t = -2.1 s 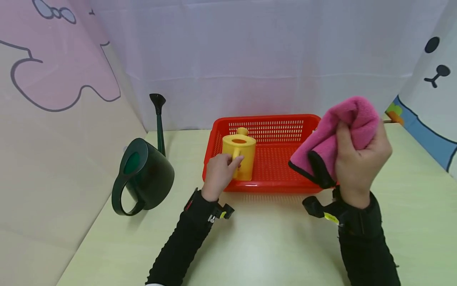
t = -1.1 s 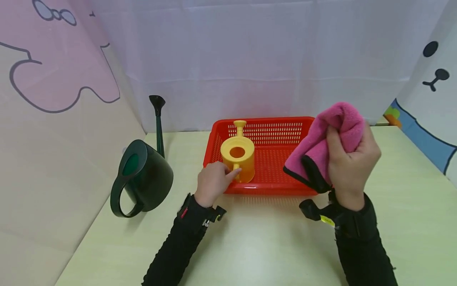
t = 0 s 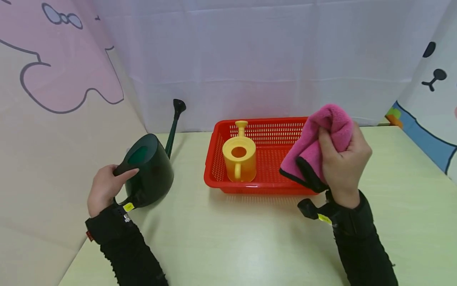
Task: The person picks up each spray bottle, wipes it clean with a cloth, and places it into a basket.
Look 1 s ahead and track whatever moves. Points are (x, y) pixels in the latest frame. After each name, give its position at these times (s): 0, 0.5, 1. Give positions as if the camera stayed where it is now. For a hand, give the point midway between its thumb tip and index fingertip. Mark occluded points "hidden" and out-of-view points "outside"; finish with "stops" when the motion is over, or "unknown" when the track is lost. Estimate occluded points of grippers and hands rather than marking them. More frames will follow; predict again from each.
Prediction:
dark green watering can: (149, 170) (144, 147) (170, 111)
left hand: (132, 173) (108, 156) (126, 139)

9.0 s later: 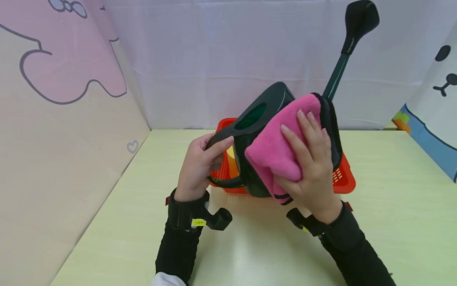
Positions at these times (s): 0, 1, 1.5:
dark green watering can: (263, 135) (266, 126) hidden
pink cloth with black trim: (293, 145) (273, 158) hidden
right hand: (279, 147) (245, 168) unknown

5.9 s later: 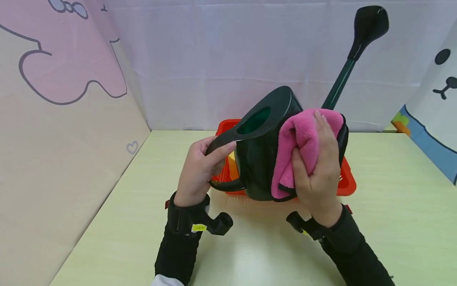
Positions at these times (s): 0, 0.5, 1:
dark green watering can: (266, 143) (267, 130) (268, 129)
pink cloth with black trim: (305, 151) (276, 165) (271, 167)
right hand: (302, 135) (241, 177) (235, 192)

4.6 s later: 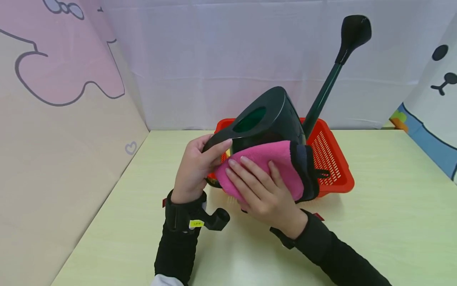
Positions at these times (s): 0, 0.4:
pink cloth with black trim: (267, 169) (278, 161)
right hand: (230, 183) (243, 181)

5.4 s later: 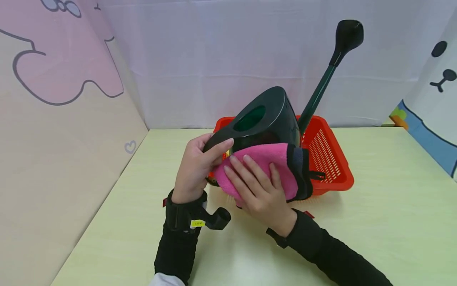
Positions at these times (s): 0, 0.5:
pink cloth with black trim: (264, 172) (284, 156)
right hand: (228, 180) (256, 156)

